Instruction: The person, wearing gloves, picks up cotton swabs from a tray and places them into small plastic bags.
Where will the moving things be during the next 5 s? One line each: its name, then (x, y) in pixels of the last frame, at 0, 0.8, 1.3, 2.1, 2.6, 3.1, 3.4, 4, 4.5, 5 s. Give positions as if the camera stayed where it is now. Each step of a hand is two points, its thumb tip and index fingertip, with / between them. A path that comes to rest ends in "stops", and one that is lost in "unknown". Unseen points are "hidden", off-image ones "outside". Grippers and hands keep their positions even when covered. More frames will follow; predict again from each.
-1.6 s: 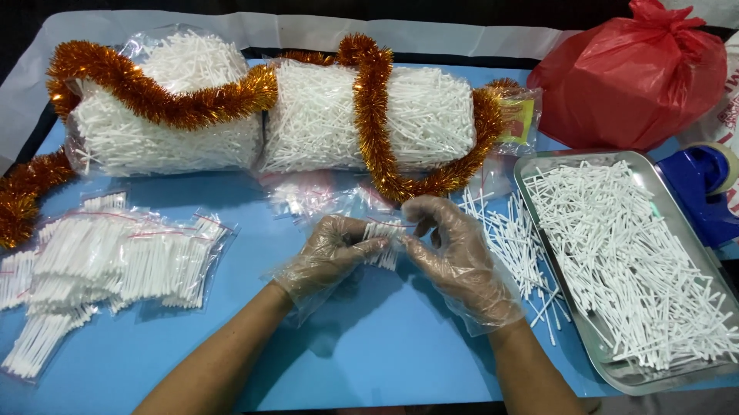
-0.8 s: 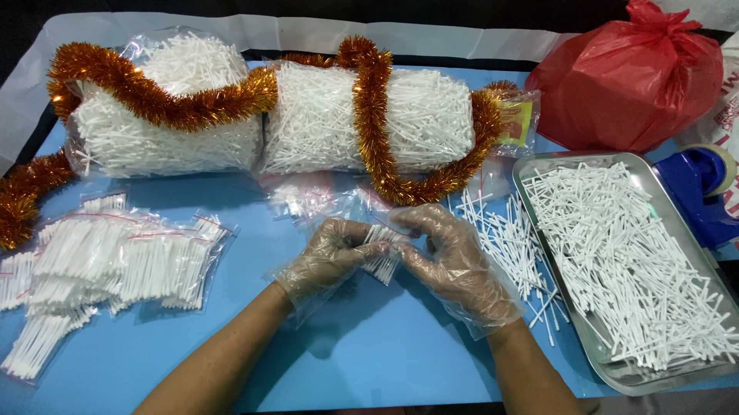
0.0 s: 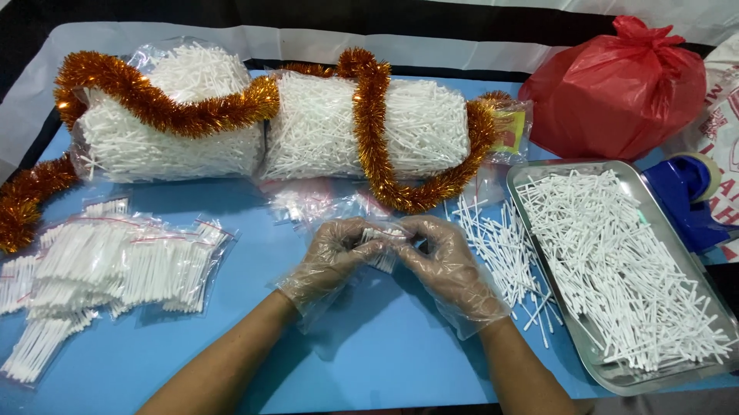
small zip bag filled with cotton swabs: (383, 246) (387, 241) (378, 233) (110, 255) (149, 251) stops
left hand: (394, 245)/(395, 235) (380, 238)/(380, 229) (360, 232)/(360, 225) (113, 248)/(92, 231) (336, 249)/(326, 256) (466, 250)/(461, 236) (459, 241)/(461, 207) (462, 271)/(462, 255) (453, 258)/(449, 260) (458, 249)/(460, 250)
right hand: (391, 240)/(390, 230) (386, 233)/(388, 228) (374, 248)/(378, 250) (192, 275)/(197, 245) (410, 209)/(406, 203) (547, 219)/(544, 225) (524, 267)/(525, 265) (489, 268)/(510, 259) (493, 260)/(504, 260) (495, 265)/(503, 266)

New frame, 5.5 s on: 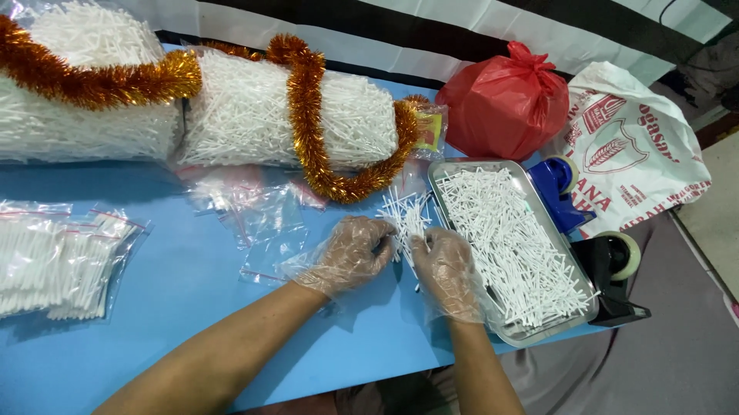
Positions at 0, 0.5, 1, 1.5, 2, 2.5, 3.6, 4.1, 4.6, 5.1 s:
small bunch of white cotton swabs: hidden (445, 226) (421, 224) (444, 219) (434, 223) (423, 228) (413, 225) (412, 226) (414, 228) (417, 231)
left hand: (389, 239)/(392, 241) (392, 237)/(396, 233) (402, 233)/(395, 225) (396, 232)/(391, 230) (414, 242)/(414, 229) (418, 238)/(419, 255) (411, 224)/(415, 236) (419, 224)/(421, 228) (419, 239)/(423, 220) (413, 243)/(416, 214)
right hand: (416, 236)/(423, 241) (432, 220)/(435, 219) (406, 222)/(407, 221) (423, 220)/(430, 211) (418, 222)/(419, 217) (449, 221)/(447, 203) (432, 225)/(433, 225) (411, 229)/(413, 231) (411, 228)/(408, 238) (410, 231)/(407, 246)

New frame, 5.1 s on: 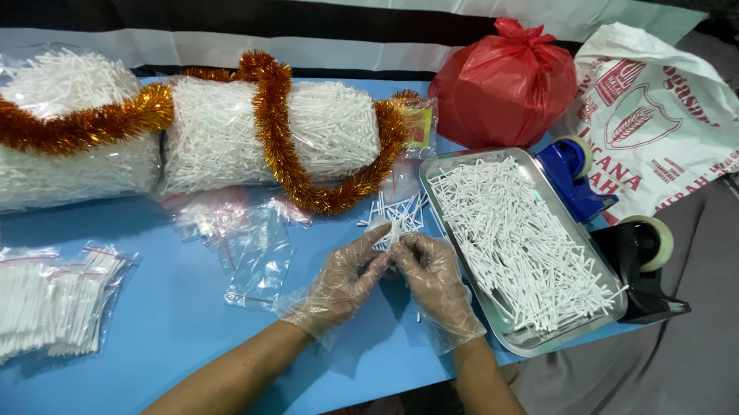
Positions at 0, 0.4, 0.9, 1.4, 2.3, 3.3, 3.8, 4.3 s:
small bunch of white cotton swabs: (391, 243) (375, 258) (298, 310) (293, 325) stops
pair of white cotton swabs: hidden hidden hidden hidden hidden (375, 232) (355, 252) (357, 243)
left hand: (388, 256)/(393, 224) (365, 266)/(369, 266) (288, 335)/(277, 323) (285, 363)/(265, 333) (264, 293)/(252, 283) (336, 252)/(339, 240) (343, 252)/(350, 245) (343, 239)/(349, 245)
right hand: (383, 244)/(383, 260) (372, 263)/(372, 276) (313, 315)/(326, 337) (309, 321)/(324, 343) (311, 308)/(316, 311) (378, 238)/(376, 235) (344, 255)/(339, 256) (348, 249)/(343, 253)

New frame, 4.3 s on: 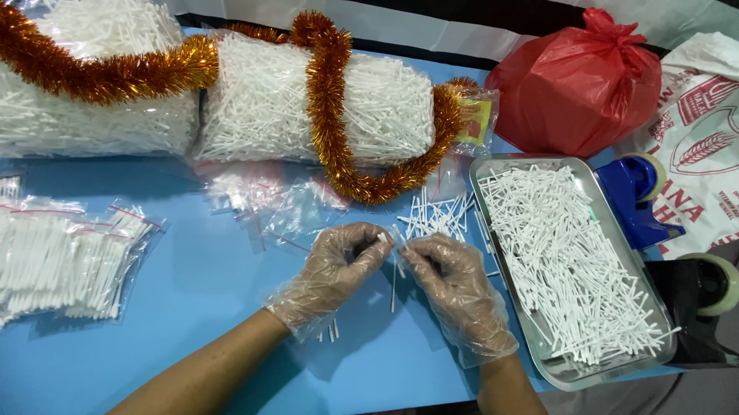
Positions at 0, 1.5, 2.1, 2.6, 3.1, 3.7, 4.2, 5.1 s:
pair of white cotton swabs: (401, 240) (372, 277) (337, 311) stops
pair of white cotton swabs: hidden (383, 264) (383, 264) (383, 264) (376, 269) (379, 251) (379, 228) (390, 216)
left hand: (394, 237)/(398, 245) (322, 187)/(328, 185) (322, 199)/(325, 197) (344, 213)/(347, 210) (361, 219)/(351, 232) (330, 206)/(343, 198) (341, 212)/(358, 191) (369, 217)/(371, 212)
right hand: (399, 250)/(392, 253) (363, 298)/(371, 317) (326, 329)/(335, 339) (358, 328)/(369, 320) (383, 299)/(386, 303) (384, 270)/(392, 268) (390, 251)/(396, 248) (389, 230)/(393, 224)

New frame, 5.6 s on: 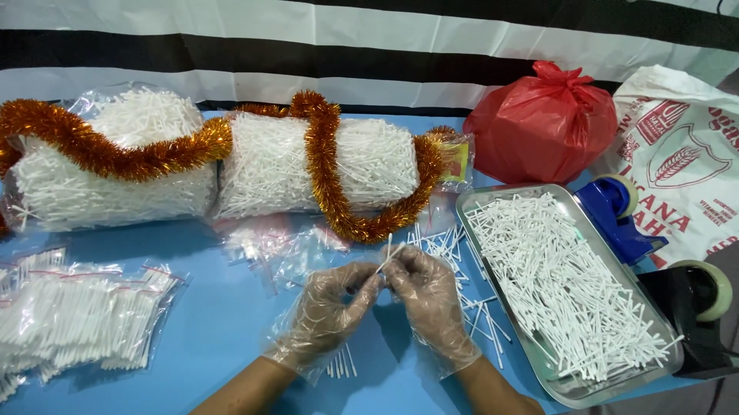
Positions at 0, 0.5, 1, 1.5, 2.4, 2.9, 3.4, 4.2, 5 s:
pair of white cotton swabs: (389, 257) (388, 258) (384, 271) (383, 268) (368, 325) (367, 328) stops
left hand: (379, 280)/(391, 269) (383, 284)/(392, 284) (383, 287)/(375, 308) (386, 289)/(391, 299) (348, 249)/(346, 260) (321, 302)/(312, 311) (326, 317)/(306, 327) (340, 313)/(305, 322) (329, 304)/(306, 317)
right hand: (386, 266)/(379, 258) (382, 267)/(377, 263) (392, 263)/(391, 244) (383, 273)/(376, 264) (365, 310)/(366, 298) (366, 313)/(372, 321) (362, 314)/(373, 327) (362, 309)/(377, 327) (362, 320)/(370, 334)

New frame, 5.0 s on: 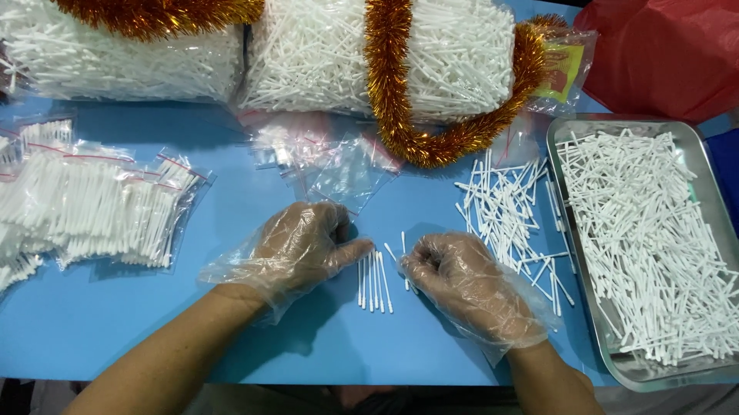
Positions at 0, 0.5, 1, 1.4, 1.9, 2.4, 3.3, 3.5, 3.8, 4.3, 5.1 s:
pair of white cotton swabs: hidden hidden hidden hidden hidden hidden (464, 218) (455, 207) (441, 205) (451, 217) (427, 216)
left hand: (372, 237)/(341, 246) (381, 242)/(343, 245) (381, 233)/(342, 243) (377, 227)/(343, 244) (374, 226)/(349, 239) (382, 232)/(367, 242) (452, 242)/(458, 233) (448, 227)/(454, 237) (436, 224)/(440, 235) (424, 223)/(433, 231) (416, 204)/(426, 202)
right hand: (408, 260)/(415, 277) (410, 258)/(418, 279) (413, 257)/(420, 280) (408, 257)/(409, 272) (414, 246)/(414, 250) (491, 209)/(469, 191) (459, 209)/(457, 209) (462, 203)/(461, 179) (466, 202)/(459, 176) (486, 200)/(481, 203) (429, 219)/(426, 234)

